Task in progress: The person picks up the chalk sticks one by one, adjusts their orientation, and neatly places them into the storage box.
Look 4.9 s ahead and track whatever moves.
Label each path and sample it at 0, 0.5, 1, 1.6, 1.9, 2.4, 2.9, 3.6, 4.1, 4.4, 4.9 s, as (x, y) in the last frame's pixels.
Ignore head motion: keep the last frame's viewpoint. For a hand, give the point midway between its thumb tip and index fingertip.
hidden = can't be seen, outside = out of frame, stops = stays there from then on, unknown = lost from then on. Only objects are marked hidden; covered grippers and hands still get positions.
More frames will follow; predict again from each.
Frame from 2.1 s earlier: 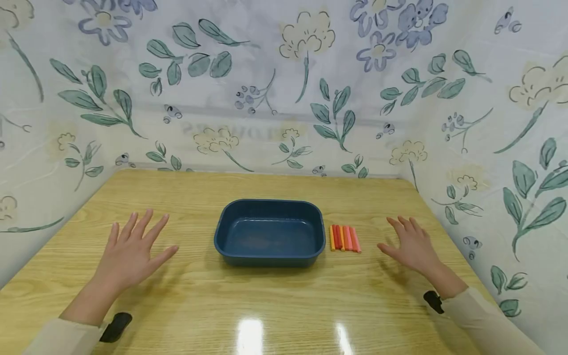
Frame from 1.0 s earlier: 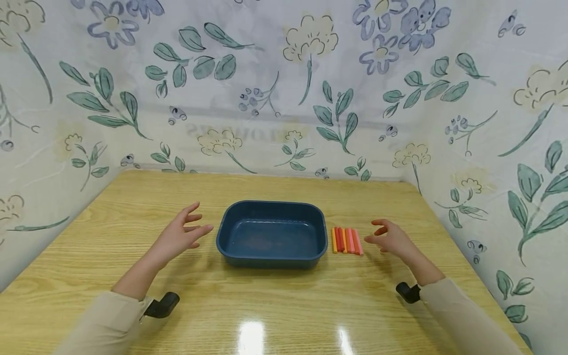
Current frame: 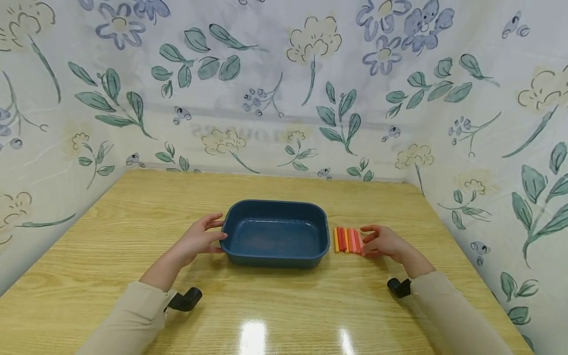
pink chalk stick: (361, 241) (361, 241) (362, 237) (355, 227) (348, 219) (332, 210) (315, 205) (286, 204) (265, 207) (252, 214) (243, 218)
right hand: (345, 238) (344, 239) (344, 236) (338, 222) (332, 216) (317, 208) (300, 201) (270, 199) (251, 202) (238, 209) (228, 220)

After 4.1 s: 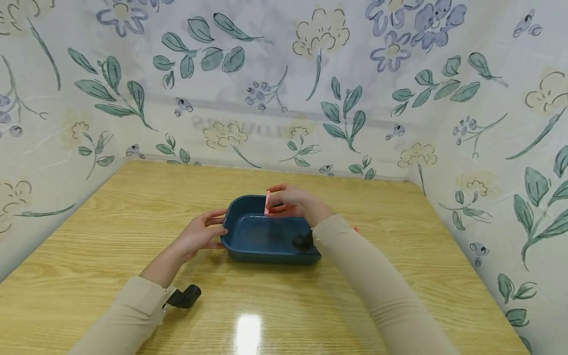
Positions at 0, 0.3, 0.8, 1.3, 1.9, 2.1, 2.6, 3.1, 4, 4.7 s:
pink chalk stick: (267, 203) (254, 210) (245, 214) (245, 221) (243, 228) (244, 230) (252, 229) stops
right hand: (253, 198) (240, 205) (230, 216) (230, 223) (229, 227) (229, 224) (231, 214) (234, 209) (275, 219) (309, 227)

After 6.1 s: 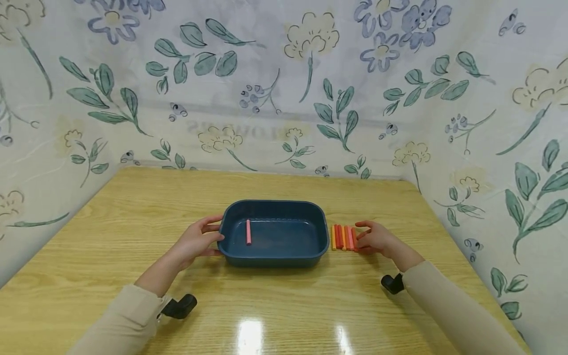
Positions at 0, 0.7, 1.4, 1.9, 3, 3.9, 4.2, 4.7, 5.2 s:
orange chalk stick: (355, 239) (356, 235) (345, 219) (329, 207) (285, 204) (257, 217) (255, 224) (253, 228) (253, 231)
right hand: (340, 233) (339, 228) (331, 213) (315, 202) (271, 198) (242, 216) (240, 223) stops

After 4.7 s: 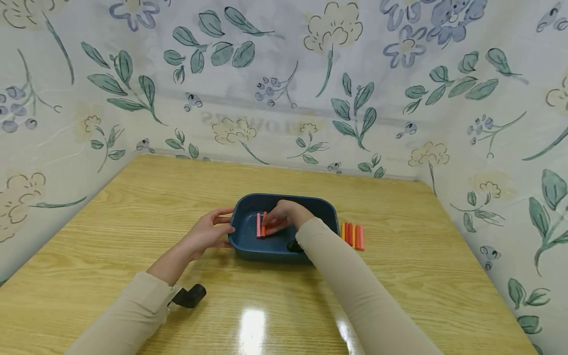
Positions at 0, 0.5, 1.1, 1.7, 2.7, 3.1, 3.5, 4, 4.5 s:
right hand: (253, 219) (251, 218) (254, 205) (276, 212) (322, 224) (339, 228) (348, 232) stops

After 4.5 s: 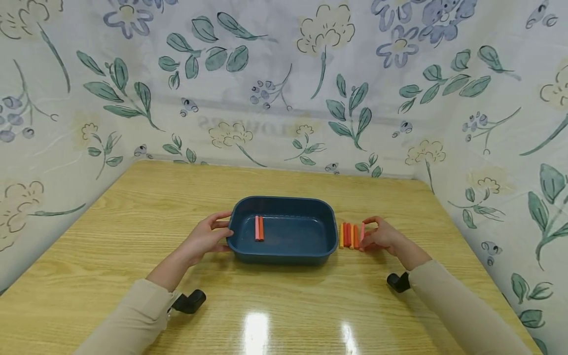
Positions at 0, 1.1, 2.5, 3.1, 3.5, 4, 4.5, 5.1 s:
pink chalk stick: (362, 235) (355, 226) (311, 200) (282, 203) (272, 210) (265, 224) (262, 228) (265, 229)
right hand: (345, 231) (340, 217) (296, 194) (267, 197) (257, 208) (250, 223) (250, 227) (252, 214)

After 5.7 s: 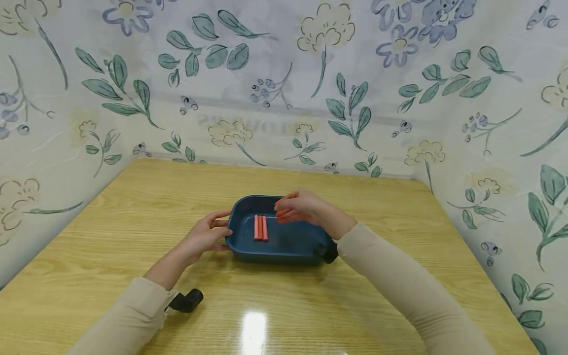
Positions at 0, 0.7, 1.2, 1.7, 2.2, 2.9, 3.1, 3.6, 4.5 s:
orange chalk stick: (354, 236) (354, 236) (354, 236) (354, 236) (352, 237) (355, 231) (355, 225) (348, 214) (318, 201)
right hand: (261, 206) (299, 211) (331, 219) (343, 232) (339, 233) (343, 222) (344, 216) (336, 206) (307, 193)

